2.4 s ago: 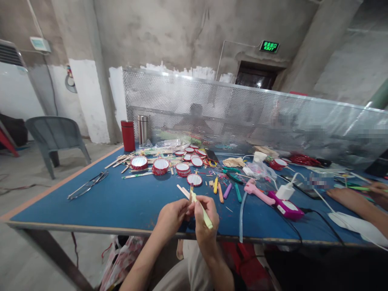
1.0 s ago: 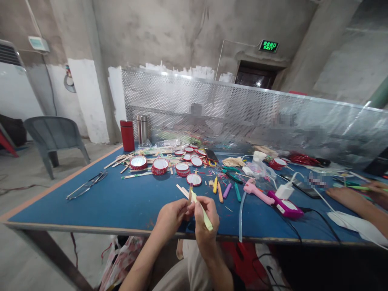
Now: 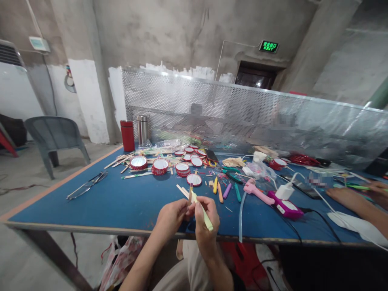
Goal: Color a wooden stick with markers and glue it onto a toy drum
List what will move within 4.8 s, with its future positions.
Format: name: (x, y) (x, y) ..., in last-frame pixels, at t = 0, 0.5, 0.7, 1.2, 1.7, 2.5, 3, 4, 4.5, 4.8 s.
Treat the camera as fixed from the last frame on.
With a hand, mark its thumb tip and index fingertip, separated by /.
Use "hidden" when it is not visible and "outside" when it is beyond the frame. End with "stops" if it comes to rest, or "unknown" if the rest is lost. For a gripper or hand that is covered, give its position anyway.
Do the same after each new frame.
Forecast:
pale yellow-green marker: (203, 212) (203, 212) (202, 210) (203, 211) (202, 212) (203, 211) (214, 202) (230, 192) stops
right hand: (198, 203)/(197, 201) (199, 202)/(197, 200) (197, 203)/(195, 200) (197, 203)/(196, 201) (198, 203)/(196, 200) (198, 203)/(197, 199) (210, 199)/(208, 191) (244, 179)/(241, 179) (235, 187)/(238, 183) unknown

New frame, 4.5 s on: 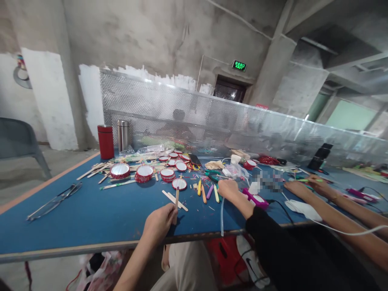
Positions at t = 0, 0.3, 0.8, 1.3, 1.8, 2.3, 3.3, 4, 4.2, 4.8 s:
teal marker: hidden hidden (214, 185) (196, 201) (189, 214) (188, 214) (189, 213) (193, 214) stops

